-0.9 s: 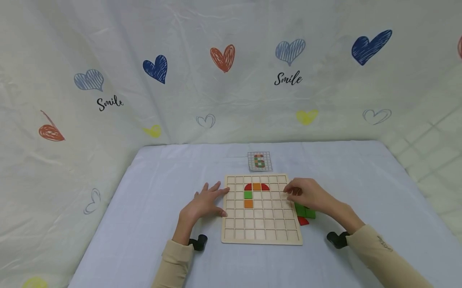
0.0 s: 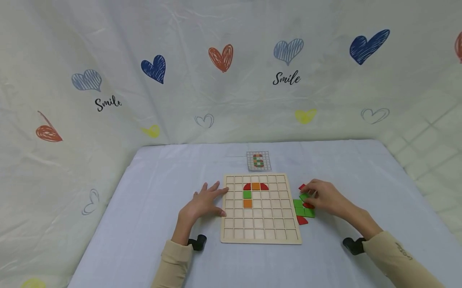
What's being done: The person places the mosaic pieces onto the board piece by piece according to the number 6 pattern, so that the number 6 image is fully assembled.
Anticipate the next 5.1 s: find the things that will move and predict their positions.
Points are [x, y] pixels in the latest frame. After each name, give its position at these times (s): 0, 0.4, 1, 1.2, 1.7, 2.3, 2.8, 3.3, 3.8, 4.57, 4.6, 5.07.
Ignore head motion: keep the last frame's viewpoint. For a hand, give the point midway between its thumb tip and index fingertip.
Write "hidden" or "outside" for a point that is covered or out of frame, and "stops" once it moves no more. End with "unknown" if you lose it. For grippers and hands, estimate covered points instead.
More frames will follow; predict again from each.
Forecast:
green square mosaic piece: [304, 197] [304, 197] [306, 197] [307, 196] [303, 195] [298, 194] [291, 194] [279, 196] [268, 198] [259, 202] stops
right hand: [310, 199] [309, 199] [308, 201] [309, 200] [309, 196] [305, 195] [297, 196] [285, 198] [273, 201] [264, 204] stops

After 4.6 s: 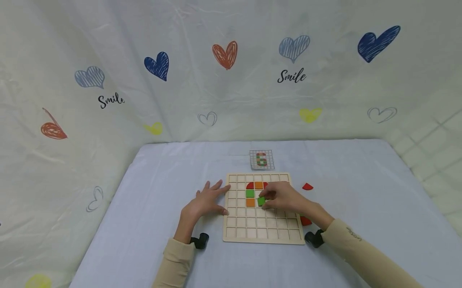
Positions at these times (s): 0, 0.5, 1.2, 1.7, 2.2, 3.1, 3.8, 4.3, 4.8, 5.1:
right hand: [267, 203] [266, 205] [271, 204] [286, 200] [303, 194] [313, 188] stops

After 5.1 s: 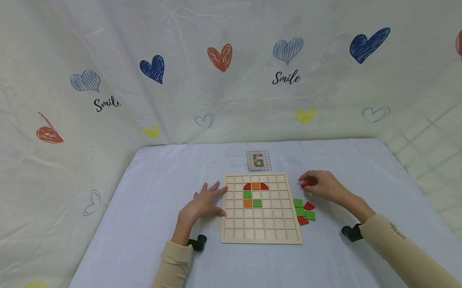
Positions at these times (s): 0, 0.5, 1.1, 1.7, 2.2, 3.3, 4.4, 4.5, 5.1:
red quarter-circle mosaic piece: [305, 183] [301, 186] [292, 189] [280, 195] [272, 200] [266, 203] stops
right hand: [308, 186] [305, 188] [297, 189] [286, 194] [276, 199] [272, 203] [303, 203] stops

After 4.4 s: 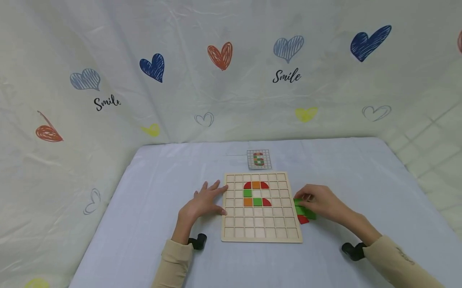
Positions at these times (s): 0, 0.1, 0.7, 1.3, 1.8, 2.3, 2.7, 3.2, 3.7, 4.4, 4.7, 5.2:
green square mosaic piece: [297, 202] [297, 202] [298, 201] [298, 199] [299, 199] [294, 201] [285, 204] [275, 208] [269, 210] stops
right hand: [304, 202] [305, 202] [303, 203] [301, 202] [302, 202] [299, 203] [291, 206] [281, 211] [276, 212] [275, 213] [277, 212] [290, 213]

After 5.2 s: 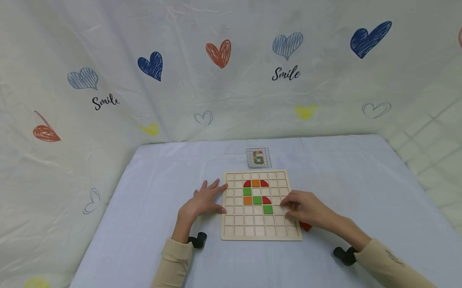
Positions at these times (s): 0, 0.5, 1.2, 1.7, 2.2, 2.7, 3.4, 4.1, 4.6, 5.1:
red quarter-circle mosaic piece: hidden hidden [307, 208] [304, 209] [301, 209] [301, 208] [297, 208] [287, 210] [281, 214] [273, 216]
right hand: [290, 212] [302, 213] [311, 210] [312, 212] [306, 212] [305, 211] [300, 209] [290, 212] [284, 215] [277, 218]

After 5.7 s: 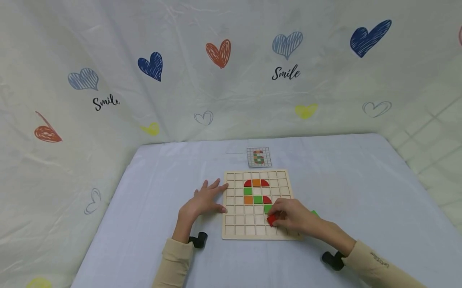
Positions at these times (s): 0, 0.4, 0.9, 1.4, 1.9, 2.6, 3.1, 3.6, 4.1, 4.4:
right hand: [277, 222] [276, 223] [276, 222] [275, 222] [286, 218] [306, 221] [314, 220] [317, 219] [317, 219] [315, 214]

